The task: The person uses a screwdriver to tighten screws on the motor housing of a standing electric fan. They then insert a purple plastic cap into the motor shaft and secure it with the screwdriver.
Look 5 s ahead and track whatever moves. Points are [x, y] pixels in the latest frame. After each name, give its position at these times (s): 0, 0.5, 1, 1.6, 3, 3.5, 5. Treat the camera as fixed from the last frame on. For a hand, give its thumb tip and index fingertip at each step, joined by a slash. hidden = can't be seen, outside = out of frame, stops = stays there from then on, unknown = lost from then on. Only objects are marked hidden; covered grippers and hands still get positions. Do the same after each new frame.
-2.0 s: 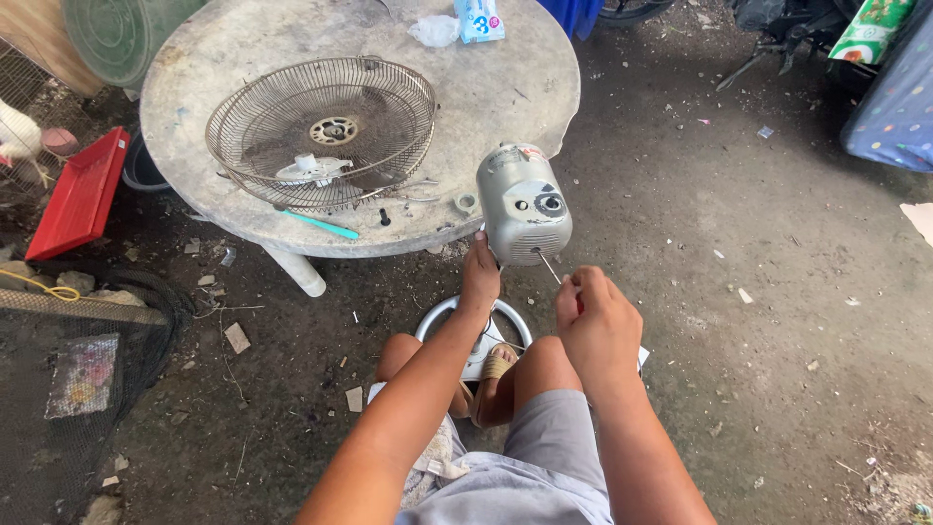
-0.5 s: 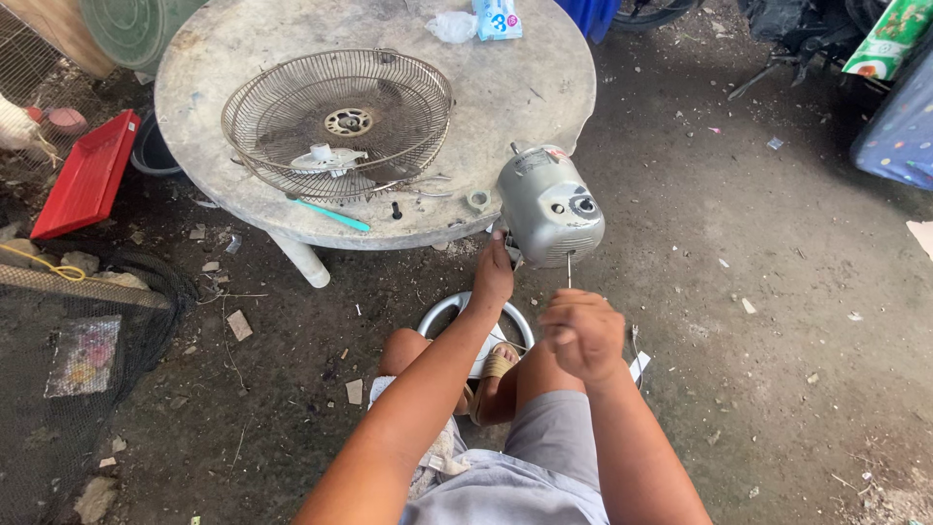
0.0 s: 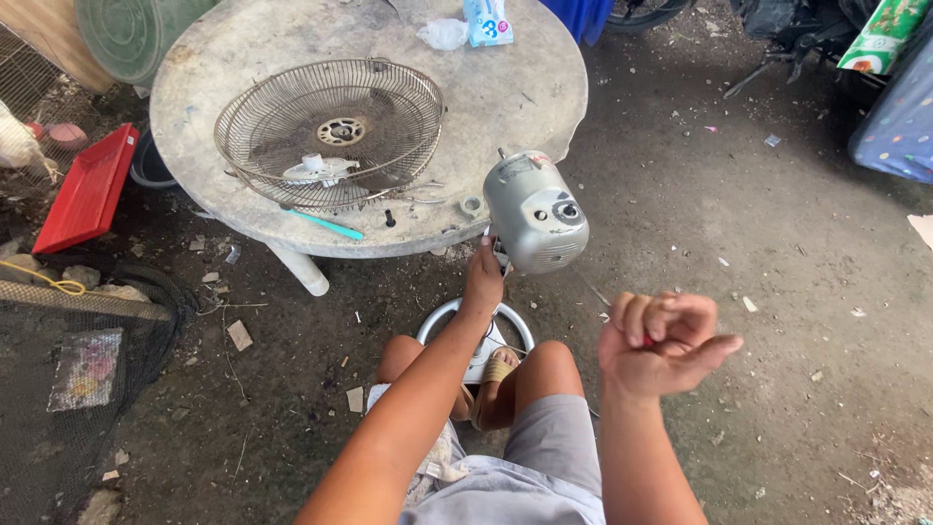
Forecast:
silver standing fan: [535, 213] [517, 222] [521, 224] [524, 208] stops
red-handled screwdriver: [630, 324] hidden hidden hidden [572, 257] [568, 355] [486, 314]
small black knob: [389, 219] [389, 219] [389, 219] [389, 219] [389, 219] hidden [425, 282]
left hand: [485, 237]/[503, 239] [486, 255]/[488, 256] [486, 254]/[492, 256] [471, 231]/[470, 221] [546, 277]/[505, 209] [400, 223]/[396, 205] [422, 265]/[430, 255]
right hand: [731, 342]/[664, 310] [519, 279]/[568, 238] [529, 285]/[572, 241] [560, 204]/[567, 204] [589, 228]/[566, 230] [572, 297]/[560, 300] [482, 330]/[485, 311]

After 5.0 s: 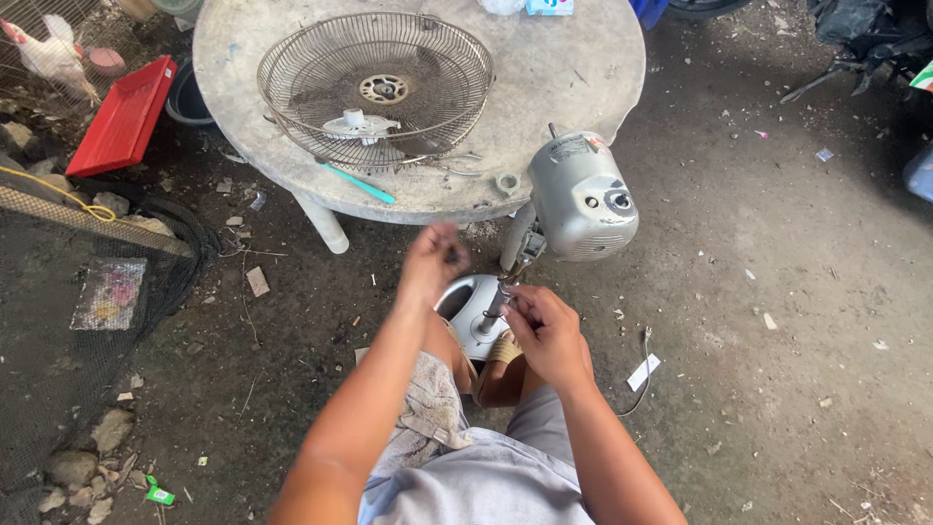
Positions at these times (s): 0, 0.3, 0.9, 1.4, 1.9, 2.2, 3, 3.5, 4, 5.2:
red-handled screwdriver: [510, 296] [530, 312] hidden hidden hidden hidden hidden hidden hidden hidden
teal toothbrush: [357, 182] [348, 183] [477, 303] [531, 281] [486, 286] [491, 285] [512, 257] [518, 248] [506, 264] [515, 273]
small black knob: [449, 255] [445, 260] [435, 270] [425, 280] [454, 263] [476, 251] [495, 249] [508, 255] [491, 245] hidden
left hand: [448, 237]/[457, 229] [384, 201]/[368, 189] [483, 371]/[485, 359] [438, 292]/[425, 258] [468, 237]/[479, 224] [463, 223]/[484, 213] [476, 221]/[497, 218] [487, 236]/[512, 214] [479, 244]/[497, 224] [507, 280]/[519, 274]
right hand: [504, 311]/[510, 293] [529, 320]/[535, 306] [498, 329]/[498, 304] [529, 302]/[519, 286] [490, 310]/[487, 294] [495, 303]/[493, 295] [506, 283]/[512, 279] [508, 275]/[516, 278] [510, 285]/[516, 284] [513, 292]/[522, 299]

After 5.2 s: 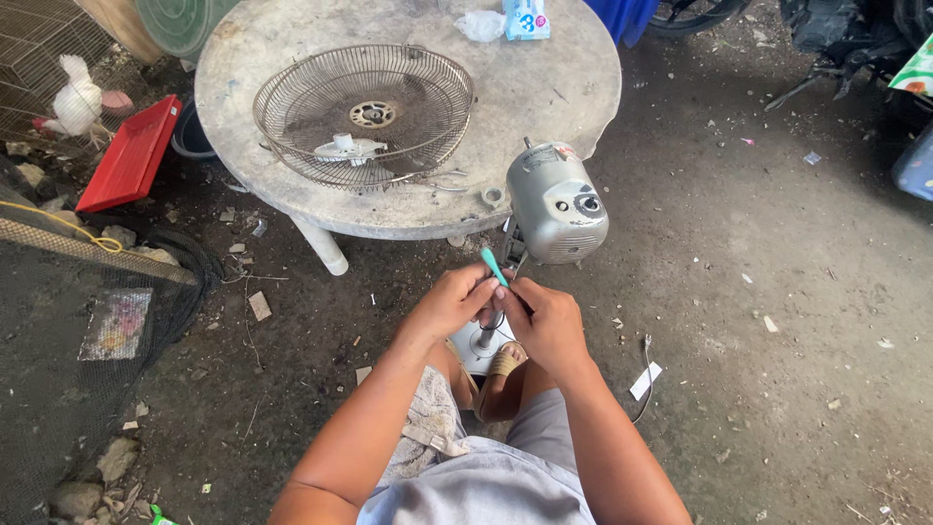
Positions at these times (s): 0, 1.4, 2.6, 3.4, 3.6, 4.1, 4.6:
silver standing fan: [557, 203] [557, 203] [557, 203] [545, 193] stops
red-handled screwdriver: hidden hidden [561, 306] [523, 190] [527, 186] [523, 190] [522, 197]
teal toothbrush: [497, 273] [364, 204] [370, 188] stops
small black knob: hidden [363, 212] [542, 298] [560, 197] [559, 193] [554, 197] [554, 204]
left hand: [496, 282]/[508, 276] [379, 202]/[368, 214] [542, 313]/[535, 293] [567, 249]/[536, 168] [569, 244]/[542, 170] [562, 240]/[537, 175] [565, 243]/[538, 180]
right hand: [500, 293]/[509, 300] [505, 285]/[500, 303] [541, 310]/[550, 288] [574, 188]/[578, 180] [571, 191]/[574, 182] [567, 194]/[565, 189] [566, 210]/[563, 204]

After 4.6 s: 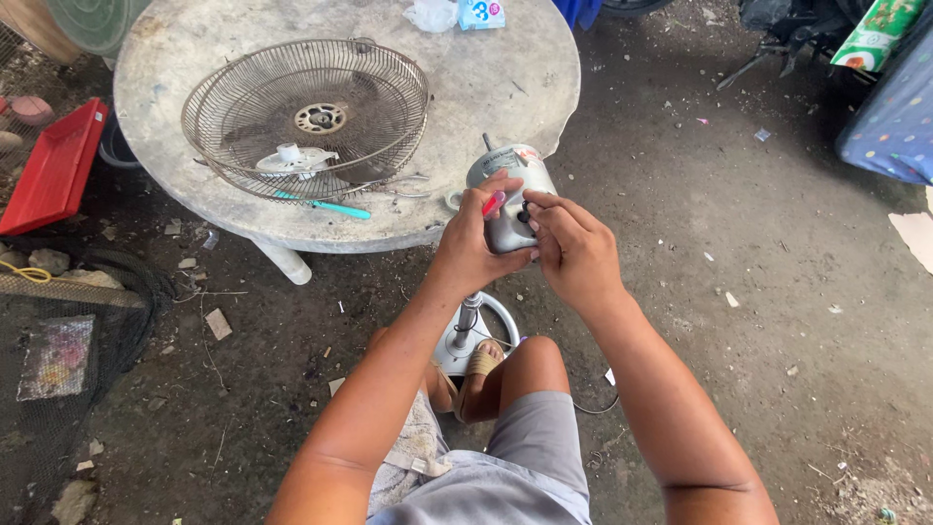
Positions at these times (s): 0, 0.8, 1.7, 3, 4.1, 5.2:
silver standing fan: [510, 200] [536, 211] [536, 211] [536, 211] [579, 279] [564, 250]
red-handled screwdriver: [491, 206] [443, 278] [472, 208] [467, 211] [496, 290] [484, 282]
small black knob: [525, 213] [547, 215] stops
left hand: [538, 251]/[507, 188] [460, 276]/[451, 268] [464, 220]/[464, 203] [464, 224]/[460, 202] [510, 302]/[503, 289] [497, 294]/[492, 271]
right hand: [538, 219]/[534, 213] [504, 324]/[506, 315] [502, 361]/[502, 352] [511, 350]/[512, 341] [527, 309]/[536, 273] [511, 289]/[519, 263]

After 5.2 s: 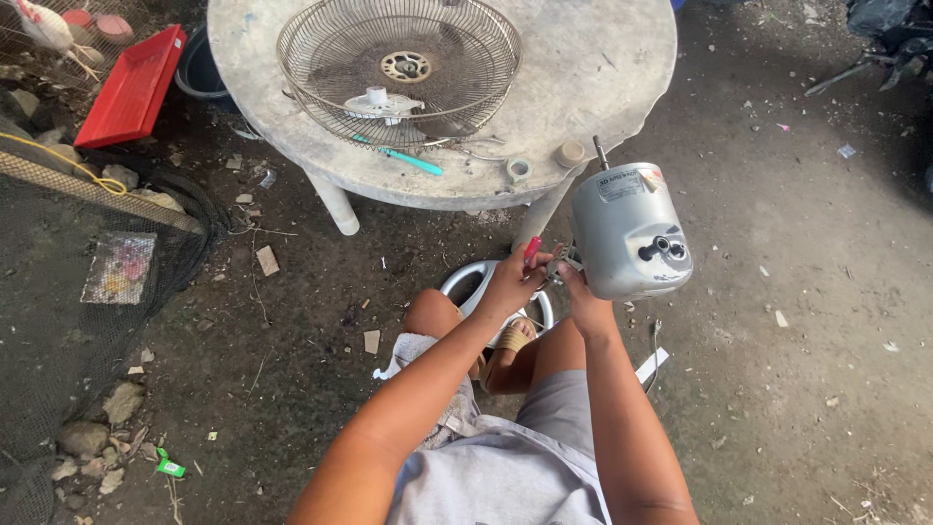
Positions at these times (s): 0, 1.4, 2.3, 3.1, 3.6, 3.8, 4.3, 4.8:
silver standing fan: [631, 232] [433, 54] [241, 453] [521, 504] outside [420, 381] [641, 218] [641, 218]
red-handled screwdriver: [531, 257] [377, 153] hidden hidden hidden hidden [423, 343] [451, 315]
purple plastic cap: hidden [584, 206] [584, 206] [609, 290] [625, 343] [637, 403] [857, 505] hidden
left hand: [543, 271]/[541, 247] [425, 160]/[396, 138] [368, 361]/[352, 332] [352, 479]/[305, 455] [410, 412]/[375, 375] [409, 397]/[377, 360] [466, 366]/[450, 330] [496, 338]/[478, 313]
right hand: [560, 268]/[571, 242] [583, 285]/[592, 288] [579, 246]/[582, 236] [585, 246]/[580, 241] [564, 315]/[568, 305] [579, 372]/[584, 361] [636, 340]/[632, 324] [680, 314]/[672, 291]

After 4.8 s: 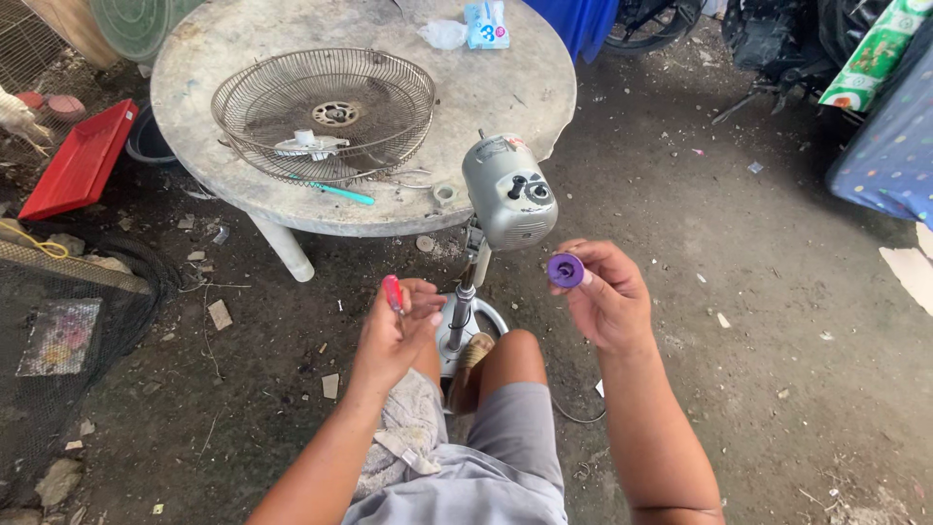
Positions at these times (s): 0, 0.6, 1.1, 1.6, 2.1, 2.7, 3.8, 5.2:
red-handled screwdriver: [394, 298] [457, 249] [451, 269] [381, 283] [332, 270] [300, 258] [315, 227] [336, 220]
teal toothbrush: [335, 191] [335, 191] [335, 191] [335, 191] [335, 191] [251, 157] [271, 267] [320, 243]
purple plastic cap: [564, 270] [517, 251] [423, 246] [345, 277] [297, 251] [261, 242] [326, 236] [335, 226]
left hand: [437, 317]/[418, 295] [495, 267]/[477, 266] [487, 299]/[462, 277] [412, 297]/[391, 293] [332, 267]/[345, 267] [292, 251]/[310, 248] [316, 223]/[339, 219] [338, 219]/[359, 222]
right hand: [585, 276]/[576, 256] [518, 287]/[532, 260] [488, 285]/[492, 256] [431, 238]/[433, 224] [388, 201]/[382, 191] [386, 198]/[383, 187] [427, 294]/[400, 264] [442, 305]/[415, 275]

